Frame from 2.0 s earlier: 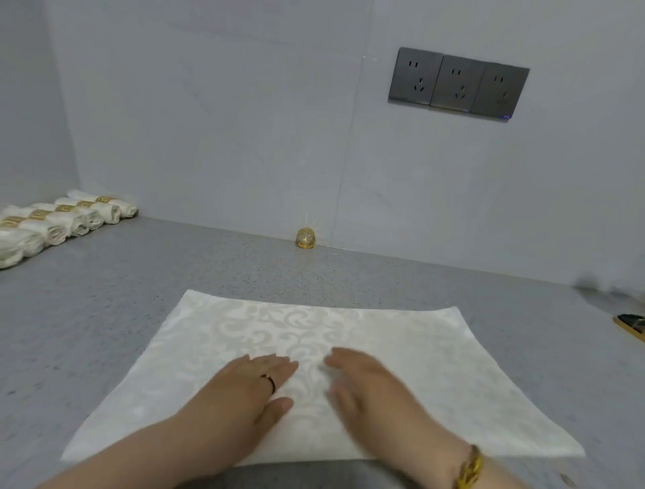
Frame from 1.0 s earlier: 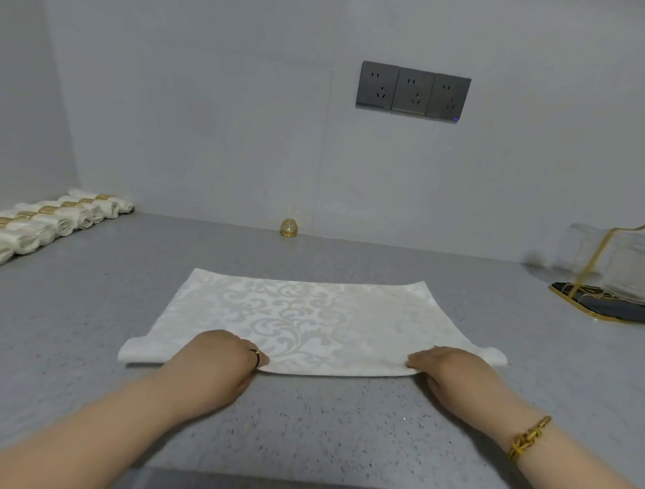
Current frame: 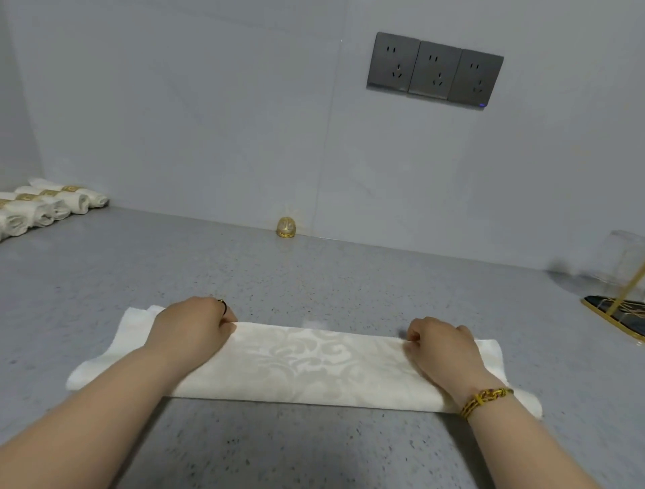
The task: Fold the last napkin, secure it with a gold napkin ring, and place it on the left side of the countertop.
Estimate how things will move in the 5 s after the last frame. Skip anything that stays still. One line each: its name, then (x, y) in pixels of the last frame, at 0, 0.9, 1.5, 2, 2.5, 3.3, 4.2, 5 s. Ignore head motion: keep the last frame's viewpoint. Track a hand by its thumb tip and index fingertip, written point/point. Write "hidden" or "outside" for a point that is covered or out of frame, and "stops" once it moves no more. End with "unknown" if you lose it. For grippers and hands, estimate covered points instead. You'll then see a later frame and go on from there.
white patterned cloth napkin: (307, 365) (303, 366) (307, 363) (321, 366) (369, 386) (362, 401) (362, 410) (365, 406)
left hand: (232, 307)/(240, 311) (282, 341)/(288, 310) (257, 311)/(270, 302) (241, 316)/(243, 322) (325, 473)/(342, 433) (287, 422)/(336, 458) (333, 474)/outside outside
right hand: (410, 328)/(403, 335) (304, 328)/(296, 304) (447, 331)/(442, 314) (400, 419)/(400, 422) (408, 318)/(391, 319) outside outside outside

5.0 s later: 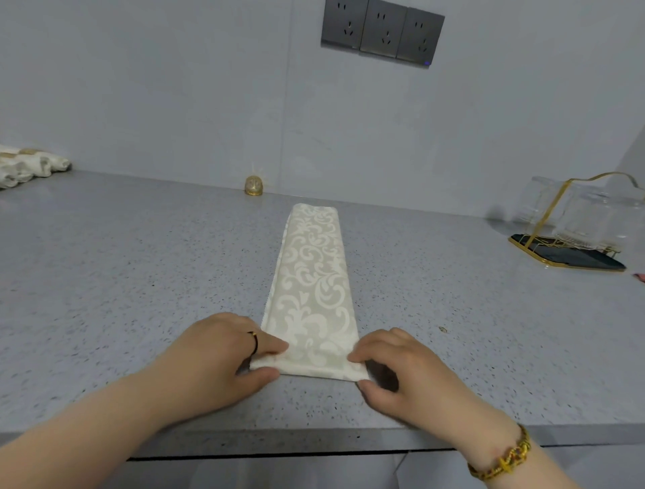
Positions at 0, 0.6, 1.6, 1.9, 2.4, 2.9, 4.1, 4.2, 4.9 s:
white patterned cloth napkin: (311, 294) (309, 279) (312, 295) (310, 294) (309, 290) (297, 283) (295, 298) (294, 299) (301, 302)
left hand: (292, 363)/(293, 366) (289, 307)/(279, 297) (291, 332)/(293, 329) (291, 309)/(283, 300) (293, 356)/(287, 365) (275, 309)/(274, 305) (270, 315)/(260, 313) (274, 315)/(259, 312) (265, 340)/(282, 341)
right hand: (350, 383)/(339, 359) (344, 317)/(356, 314) (359, 349)/(358, 342) (339, 320)/(357, 315) (344, 363)/(355, 339) (341, 325)/(337, 323) (333, 318)/(340, 320) (332, 314)/(342, 319) (333, 353)/(324, 337)

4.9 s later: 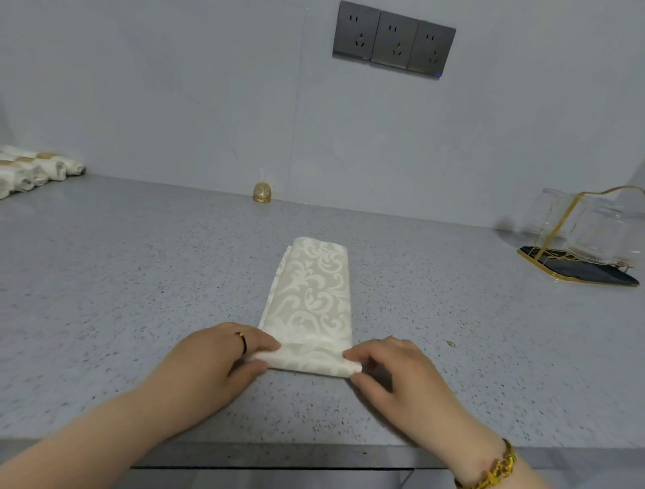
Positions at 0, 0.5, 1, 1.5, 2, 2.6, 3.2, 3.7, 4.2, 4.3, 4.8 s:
white patterned cloth napkin: (309, 315) (307, 305) (302, 312) (295, 323) (297, 327) (293, 319) (285, 319) (275, 313) (276, 316) (274, 325) (276, 343)
left hand: (272, 352)/(290, 354) (279, 310)/(277, 321) (276, 346)/(288, 325) (277, 335)/(275, 335) (262, 369)/(266, 353) (280, 309)/(269, 298) (268, 368)/(270, 327) (252, 306)/(251, 303) (251, 315)/(264, 293) (248, 326)/(256, 315) (251, 303)/(253, 307)
right hand: (341, 367)/(332, 350) (342, 315)/(343, 319) (345, 339)/(334, 333) (336, 318)/(342, 326) (333, 350)/(325, 338) (328, 313)/(338, 315) (321, 341)/(314, 323) (307, 298)/(318, 296) (309, 326)/(302, 308) (314, 335)/(306, 320) (317, 309)/(322, 320)

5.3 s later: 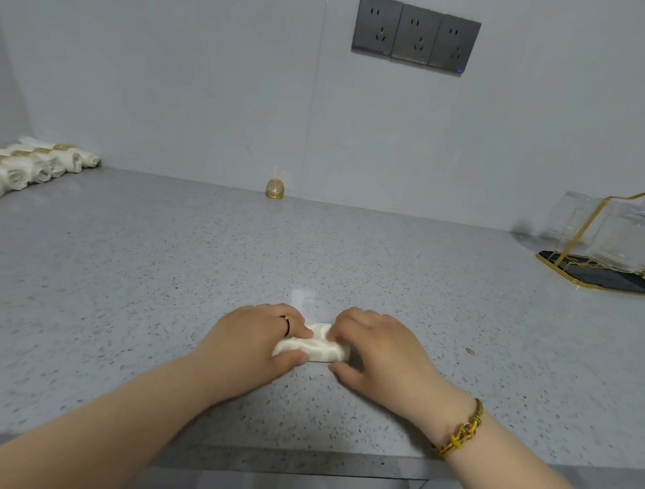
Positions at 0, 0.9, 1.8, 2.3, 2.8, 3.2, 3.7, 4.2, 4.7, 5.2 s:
white patterned cloth napkin: (307, 345) (305, 337) (203, 255) (203, 252) (202, 249) (209, 254) (229, 268) (262, 266) (270, 279) (272, 281)
gold napkin ring: (275, 189) (275, 189) (275, 189) (275, 189) (279, 186) (326, 255) (333, 274) (306, 257) (295, 270) (283, 274)
left hand: (303, 356)/(328, 315) (336, 345)/(318, 327) (228, 247)/(215, 242) unknown
right hand: (327, 370)/(331, 350) (329, 341)/(331, 328) (318, 265)/(319, 255) (279, 203)/(276, 190) (284, 191)/(285, 188) (331, 239)/(341, 251) (316, 278)/(325, 248) (294, 266)/(303, 245) (286, 288)/(287, 251) (280, 273)/(289, 250)

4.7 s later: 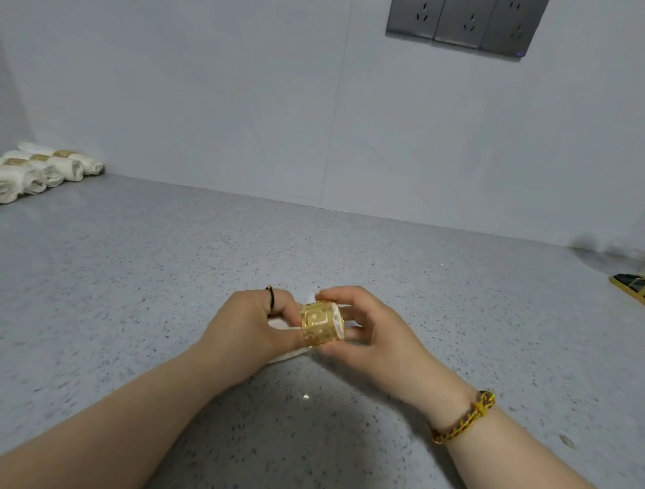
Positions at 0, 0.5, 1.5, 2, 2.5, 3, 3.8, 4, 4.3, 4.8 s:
white patterned cloth napkin: (287, 333) (290, 332) (302, 334) (307, 333) (305, 335) (312, 336) outside outside outside outside
gold napkin ring: (321, 323) (305, 324) (302, 332) (306, 334) (315, 334) (318, 338) outside outside outside outside
left hand: (321, 336)/(314, 321) (338, 347)/(337, 279) (325, 363)/(328, 284) (298, 352)/(306, 318) (299, 360)/(315, 323) (308, 371)/(312, 327) outside outside outside outside
right hand: (309, 345)/(312, 296) (301, 323)/(312, 291) (327, 352)/(322, 294) (327, 346)/(318, 305) (306, 346)/(303, 296) (320, 346)/(319, 314) (21, 286)/(40, 266) outside/(22, 276) outside/(20, 282) outside/(20, 281)

